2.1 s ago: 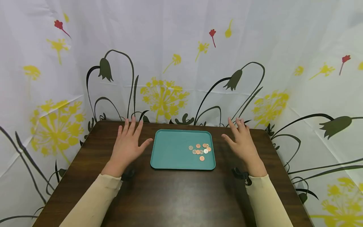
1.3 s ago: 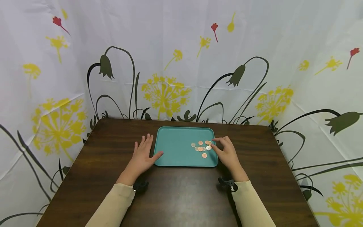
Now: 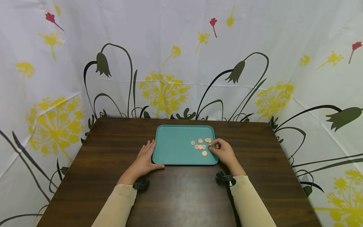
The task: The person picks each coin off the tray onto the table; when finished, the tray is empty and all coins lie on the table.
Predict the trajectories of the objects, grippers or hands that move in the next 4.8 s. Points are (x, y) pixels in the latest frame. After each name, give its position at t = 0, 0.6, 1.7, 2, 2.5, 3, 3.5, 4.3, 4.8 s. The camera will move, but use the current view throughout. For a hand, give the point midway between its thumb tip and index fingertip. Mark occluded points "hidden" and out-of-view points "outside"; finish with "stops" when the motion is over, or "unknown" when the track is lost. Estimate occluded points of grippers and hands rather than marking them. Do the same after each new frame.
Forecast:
silver coin: (210, 146) (216, 142) (228, 130) stops
right hand: (203, 147) (209, 143) (222, 129) (223, 129) (222, 130) (212, 140) (198, 151) stops

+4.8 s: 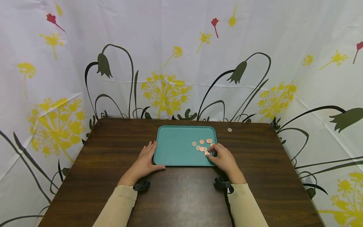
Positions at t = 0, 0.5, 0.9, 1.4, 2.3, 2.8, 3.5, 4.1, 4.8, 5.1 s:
copper coin: (207, 153) (209, 151) (215, 145) (232, 136) (237, 130) stops
right hand: (200, 153) (202, 151) (208, 145) (224, 137) (229, 130) (229, 130) (231, 132) (221, 135) (198, 145) (196, 147)

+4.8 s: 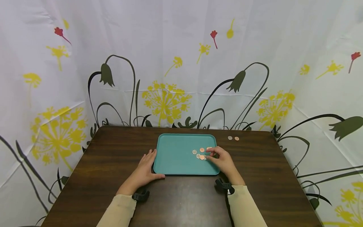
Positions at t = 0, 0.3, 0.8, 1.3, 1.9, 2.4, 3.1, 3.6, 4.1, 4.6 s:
silver coin: (205, 158) (205, 157) (206, 157) (207, 158) (209, 151) (221, 144) (247, 135) (245, 140) stops
right hand: (199, 154) (197, 156) (197, 157) (199, 157) (203, 151) (215, 144) (239, 136) (237, 139) stops

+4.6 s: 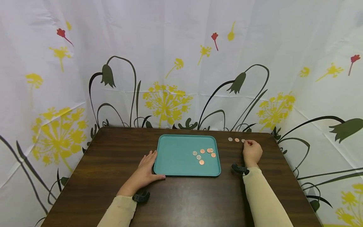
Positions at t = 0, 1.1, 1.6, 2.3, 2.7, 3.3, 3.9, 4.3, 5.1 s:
copper coin: (213, 154) (213, 154) (213, 154) (213, 155) (213, 155) (213, 157) (218, 152) (233, 145) (249, 140)
right hand: (237, 140) (232, 144) (213, 148) (205, 154) (205, 154) (206, 157) (211, 152) (226, 145) (239, 142)

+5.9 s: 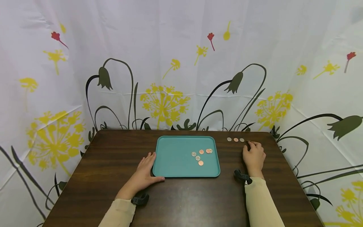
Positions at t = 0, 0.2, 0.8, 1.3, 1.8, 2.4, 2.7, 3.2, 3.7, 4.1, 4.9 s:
copper coin: (201, 163) (201, 163) (201, 163) (201, 163) (201, 163) (201, 163) (201, 163) (201, 163) (202, 162) (204, 157) (232, 147)
right hand: (239, 143) (239, 144) (238, 142) (240, 143) (241, 141) (205, 148) (197, 158) (192, 164) (194, 162) (195, 157) (225, 146)

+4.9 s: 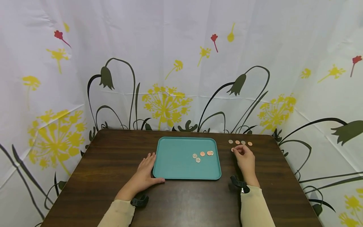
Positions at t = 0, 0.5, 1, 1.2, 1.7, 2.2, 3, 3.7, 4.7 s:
right hand: (226, 148) (225, 148) (225, 149) (223, 150) (223, 149) (223, 149) (198, 154) (192, 162) (194, 158)

